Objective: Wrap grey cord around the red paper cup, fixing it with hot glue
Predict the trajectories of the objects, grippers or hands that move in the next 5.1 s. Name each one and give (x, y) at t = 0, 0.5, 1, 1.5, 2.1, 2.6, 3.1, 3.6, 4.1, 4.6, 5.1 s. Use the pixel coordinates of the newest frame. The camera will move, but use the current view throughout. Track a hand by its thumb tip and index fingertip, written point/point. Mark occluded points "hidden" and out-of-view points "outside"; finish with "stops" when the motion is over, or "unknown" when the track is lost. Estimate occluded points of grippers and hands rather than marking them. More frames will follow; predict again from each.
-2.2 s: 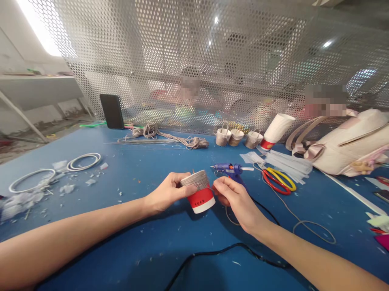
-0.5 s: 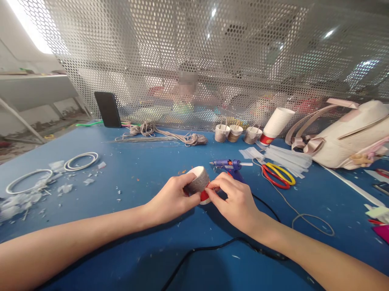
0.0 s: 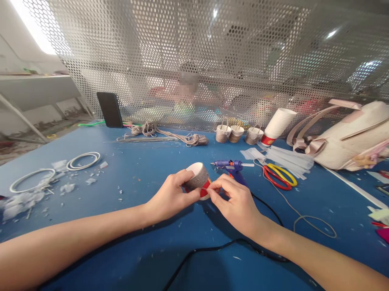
red paper cup partly wrapped in grey cord: (199, 180) (198, 171) (200, 176) stops
blue hot glue gun: (231, 167) (231, 167) (230, 166) (230, 186) (227, 193) (228, 194) (232, 188) (234, 184) (234, 190) (234, 189) (230, 198)
length of grey cord: (298, 218) (248, 232) stops
left hand: (200, 190)/(198, 193) (196, 180)/(196, 180) (200, 183)/(201, 182) (197, 182)/(200, 180) (197, 182)/(201, 179) (197, 183)/(202, 180) (195, 184)/(201, 181) (193, 185)/(198, 183) stops
right hand: (211, 189)/(210, 195) (257, 233)/(242, 215) (225, 173)/(224, 172) (224, 192)/(223, 194) (222, 198)/(226, 202) (222, 199)/(227, 201) (226, 193)/(227, 196) (229, 192)/(223, 197) (228, 193)/(225, 201) (230, 194)/(223, 202) (222, 203)/(229, 208)

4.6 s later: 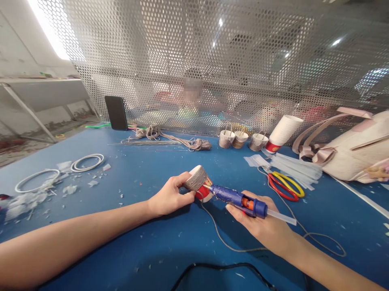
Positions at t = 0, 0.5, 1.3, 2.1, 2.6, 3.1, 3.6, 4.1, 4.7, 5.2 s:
red paper cup partly wrapped in grey cord: (199, 183) (200, 183) (200, 186) (198, 175) (198, 174) (201, 190) (204, 195) stops
blue hot glue gun: (239, 200) (234, 208) (244, 185) (233, 178) stops
length of grey cord: (257, 250) (257, 250) (257, 250) (257, 250) (235, 252) (248, 246) stops
left hand: (195, 193)/(201, 188) (195, 194)/(201, 191) (196, 195)/(201, 187) (194, 184)/(199, 181) (196, 190)/(192, 196) (205, 200)/(202, 203) (204, 203)/(202, 204) (203, 203)/(203, 204) (201, 201)/(198, 205) (201, 201)/(196, 206)
right hand: (234, 204)/(226, 211) (225, 213)/(233, 219) (236, 190)/(244, 209) (260, 181)/(266, 182) (200, 200)/(204, 195) (213, 195)/(212, 200) (215, 194)/(214, 200) stops

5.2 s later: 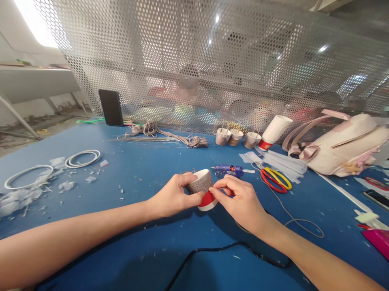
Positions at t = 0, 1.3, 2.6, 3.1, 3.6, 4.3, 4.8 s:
red paper cup partly wrapped in grey cord: (204, 189) (207, 185) (208, 190) (207, 192) (206, 192) (203, 184) (200, 174)
length of grey cord: (245, 230) (248, 231) (246, 230) (286, 222) (287, 222) (288, 223) (239, 244)
left hand: (201, 193)/(196, 198) (204, 190)/(204, 197) (204, 195)/(202, 196) (204, 196)/(201, 197) (203, 194)/(199, 197) (200, 189)/(197, 193) (196, 179)/(190, 183)
right hand: (213, 187)/(215, 195) (216, 184)/(214, 191) (217, 187)/(216, 194) (217, 188)/(217, 195) (215, 191)/(215, 198) (218, 193)/(212, 199) (253, 218)/(245, 219)

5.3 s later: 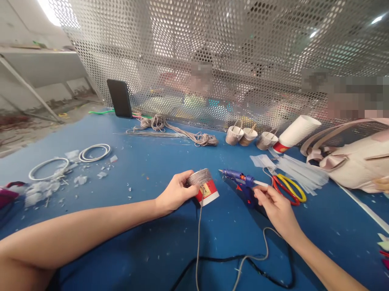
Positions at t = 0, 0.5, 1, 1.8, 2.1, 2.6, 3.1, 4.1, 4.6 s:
red paper cup partly wrapped in grey cord: (204, 187) (207, 190) (194, 189) (191, 180) (191, 181) stops
blue hot glue gun: (242, 181) (243, 181) (241, 179) (219, 209) (216, 213) (215, 217) (216, 217) (222, 214) (218, 219)
left hand: (200, 188)/(195, 187) (201, 194)/(199, 194) (190, 196)/(187, 195) (187, 185)/(185, 187) (186, 187)/(180, 191) (186, 187)/(183, 190) (186, 188)/(184, 191) stops
right hand: (256, 190)/(253, 193) (260, 192)/(259, 195) (236, 186)/(237, 184) (209, 212)/(214, 219) (207, 216)/(210, 219) (209, 220)/(212, 224) (210, 221)/(214, 225) (212, 219)/(217, 225) (209, 223)/(215, 230)

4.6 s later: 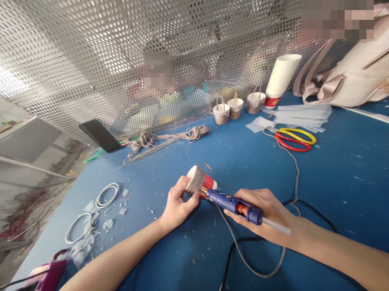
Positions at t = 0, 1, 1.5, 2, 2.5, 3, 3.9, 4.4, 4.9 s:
blue hot glue gun: (235, 205) (242, 192) (244, 189) (244, 189) (243, 192) (247, 167) (229, 148) stops
length of grey cord: (274, 273) (274, 273) (274, 273) (274, 273) (274, 273) (274, 273) (274, 273) (254, 236) (255, 232)
left hand: (198, 191)/(198, 193) (198, 194)/(198, 195) (198, 196)/(197, 198) (198, 197)/(197, 199) (198, 196)/(197, 199) (194, 190)/(195, 191) (192, 190)/(192, 192) (195, 192)/(192, 198) (197, 193)/(194, 200)
right hand: (231, 210)/(239, 213) (233, 200)/(244, 206) (234, 198)/(249, 207) (236, 197)/(248, 207) (235, 201)/(245, 208) (239, 175)/(248, 189) (214, 199)/(214, 188) (205, 187)/(205, 193) (205, 187)/(205, 190)

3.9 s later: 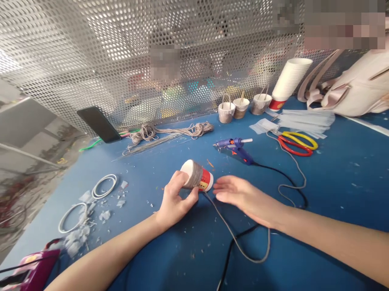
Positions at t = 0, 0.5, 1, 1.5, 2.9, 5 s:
red paper cup partly wrapped in grey cord: (198, 176) (198, 182) (200, 184) (201, 186) (200, 185) (202, 191)
length of grey cord: (267, 251) (262, 235) (262, 231) (263, 231) stops
left hand: (195, 186)/(194, 188) (197, 188)/(194, 194) (200, 189)/(196, 196) (198, 193)/(196, 198) (200, 194)/(195, 199) (185, 179)/(193, 196)
right hand: (217, 196)/(217, 185) (208, 184)/(207, 190) (208, 184)/(208, 187) (209, 186)/(209, 190) (209, 187)/(211, 190) (212, 181)/(203, 172)

